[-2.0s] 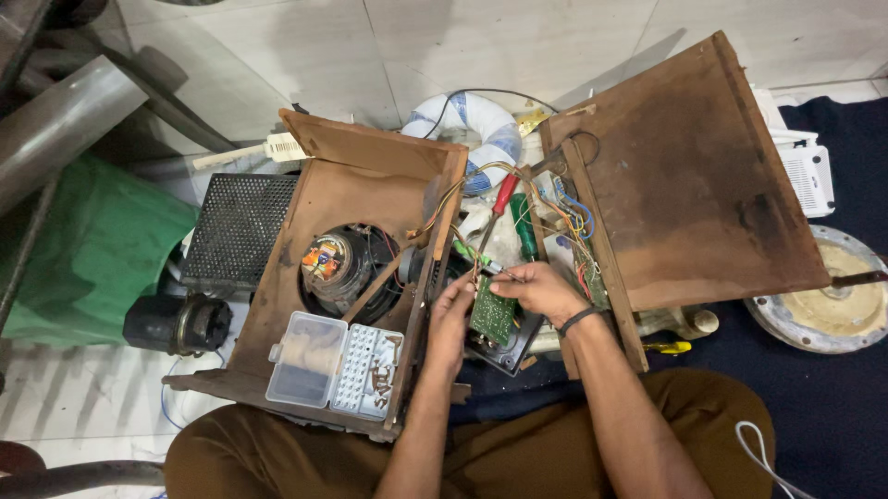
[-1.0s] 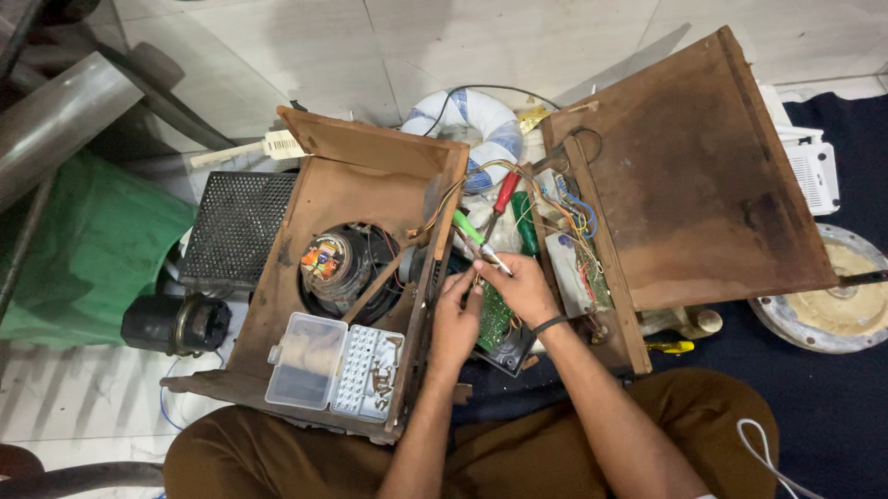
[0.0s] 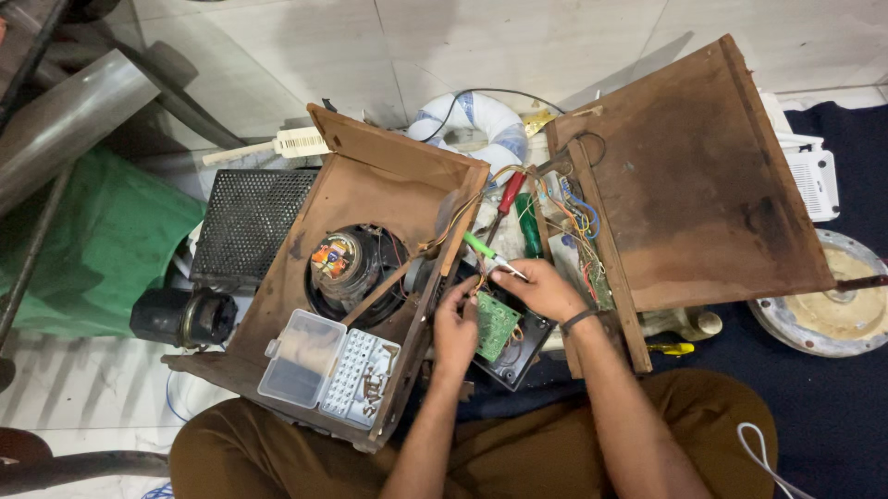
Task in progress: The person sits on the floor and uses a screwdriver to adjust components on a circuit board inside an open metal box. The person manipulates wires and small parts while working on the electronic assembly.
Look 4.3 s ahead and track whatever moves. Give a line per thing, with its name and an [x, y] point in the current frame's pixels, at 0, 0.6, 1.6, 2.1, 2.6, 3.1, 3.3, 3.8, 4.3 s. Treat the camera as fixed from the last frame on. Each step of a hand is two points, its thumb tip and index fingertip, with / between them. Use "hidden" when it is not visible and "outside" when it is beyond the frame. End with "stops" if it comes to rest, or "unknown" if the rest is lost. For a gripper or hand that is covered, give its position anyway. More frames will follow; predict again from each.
left hand: [476, 298]/[477, 277] [479, 289]/[476, 273] [485, 321]/[480, 277] [488, 317]/[478, 277] [488, 317]/[482, 287] [489, 321]/[478, 290] [485, 318]/[476, 290] [478, 306]/[467, 289] [475, 303]/[462, 291]
right hand: [496, 280]/[494, 282] [503, 301]/[511, 301] [506, 314]/[507, 306] [508, 311]/[510, 301] [510, 310]/[511, 299] [510, 290]/[512, 286] [509, 304]/[512, 291] [507, 300]/[509, 296] [505, 301]/[519, 301]

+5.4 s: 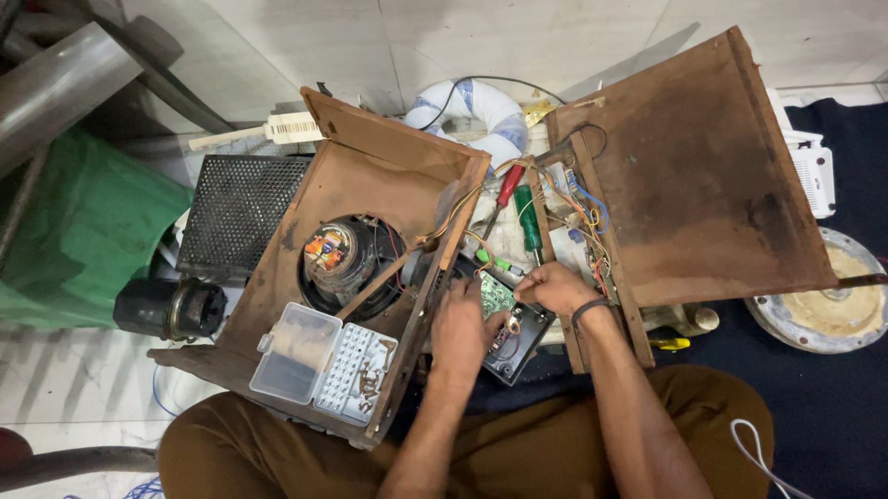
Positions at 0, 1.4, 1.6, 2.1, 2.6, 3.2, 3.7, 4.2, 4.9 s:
right hand: [519, 298]/[518, 297] [516, 295]/[532, 300] [518, 294]/[535, 301] [518, 289]/[535, 300] [519, 287]/[523, 288] [509, 278]/[517, 284] [507, 285]/[510, 286] [506, 287]/[505, 284] [511, 289]/[516, 287]

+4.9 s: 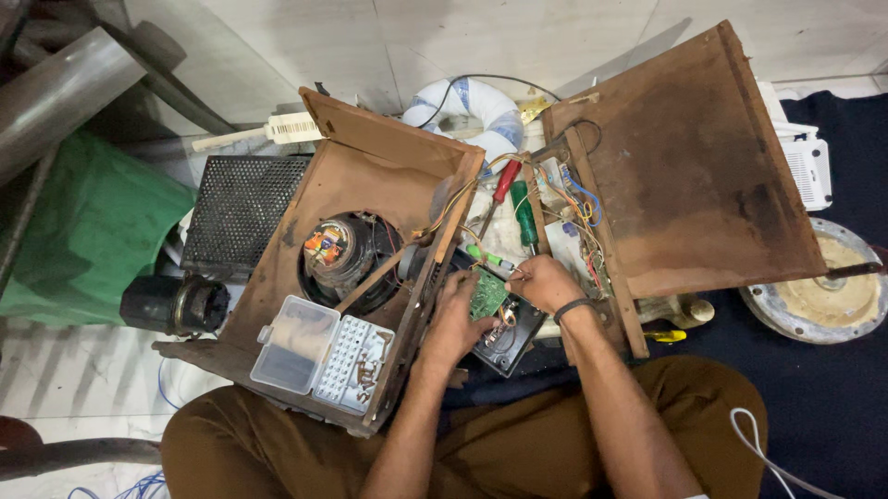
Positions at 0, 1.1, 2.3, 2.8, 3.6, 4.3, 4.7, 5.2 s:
left hand: [496, 326]/[477, 272] [493, 317]/[469, 265] [494, 323]/[493, 277] stops
right hand: [509, 287]/[514, 286] [508, 272]/[508, 288] [502, 267]/[491, 284] stops

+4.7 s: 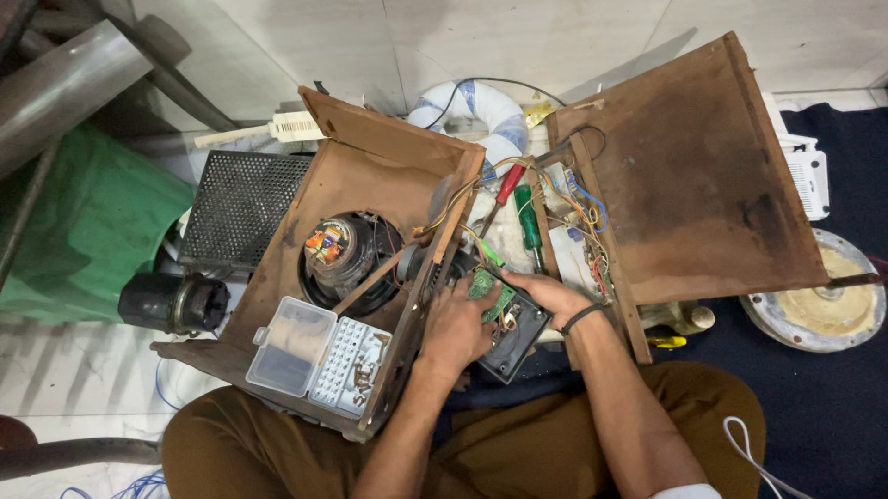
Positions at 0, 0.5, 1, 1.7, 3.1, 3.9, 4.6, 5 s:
left hand: [490, 329]/[501, 286] [491, 330]/[498, 283] [482, 328]/[474, 266] [479, 322]/[477, 269] [480, 323]/[460, 264] [462, 319]/[438, 315] [474, 302]/[476, 300] [474, 302]/[465, 299]
right hand: [504, 271]/[493, 286] [504, 273]/[494, 288] [504, 271]/[493, 289] [503, 272]/[493, 288] [498, 292]/[493, 285] stops

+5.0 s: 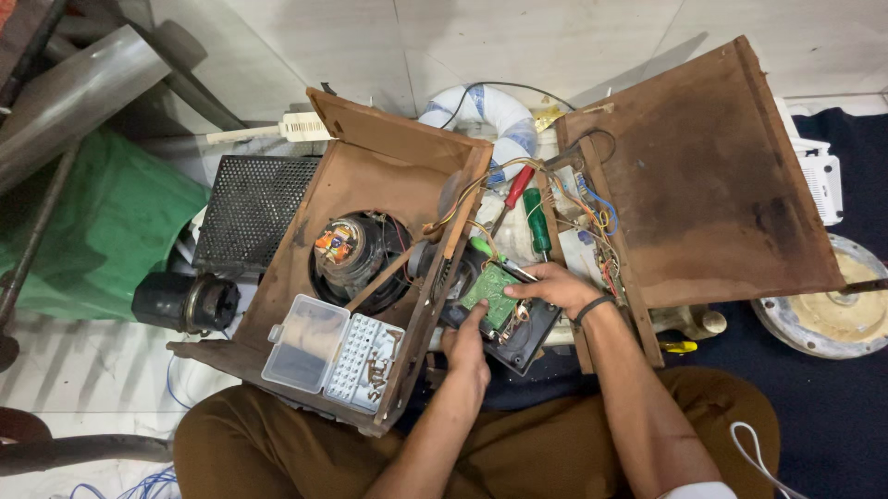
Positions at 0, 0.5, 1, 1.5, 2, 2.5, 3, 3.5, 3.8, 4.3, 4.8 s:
green circuit board: [493, 294] [492, 298] [494, 298] [493, 298] [493, 296] [495, 292] [505, 307] [503, 313] stops
left hand: [484, 303]/[474, 300] [483, 305]/[471, 301] [482, 299]/[475, 302] [481, 299]/[475, 295] [475, 304]/[482, 305] [502, 305]/[483, 273] [498, 266]/[485, 256] [494, 271]/[482, 263] [494, 266]/[484, 260] [489, 272]/[478, 268] [492, 266]/[478, 261]

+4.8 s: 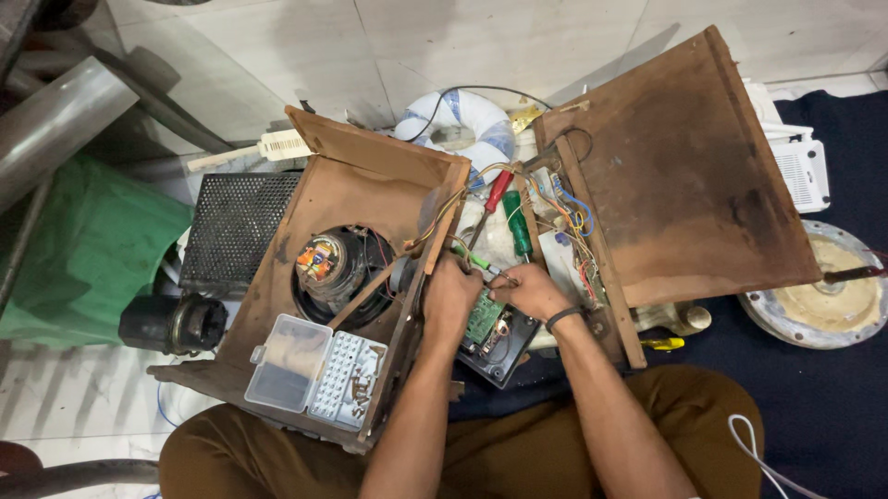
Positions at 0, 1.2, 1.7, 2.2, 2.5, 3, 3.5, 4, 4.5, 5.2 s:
left hand: [473, 271]/[460, 267] [469, 271]/[455, 263] [455, 269]/[451, 262] [463, 274]/[453, 268] [464, 274]/[459, 261] [474, 305]/[454, 267] [467, 316]/[459, 272] [468, 316]/[460, 278] [484, 331]/[479, 298] [481, 327]/[481, 300]
right hand: [492, 298]/[490, 294] [493, 301]/[491, 294] [493, 301]/[491, 294] [492, 296]/[491, 292] [491, 298]/[493, 294] [491, 300]/[507, 289] [492, 300]/[502, 292] [494, 299]/[503, 295] [491, 299]/[498, 293] [498, 294]/[511, 304]

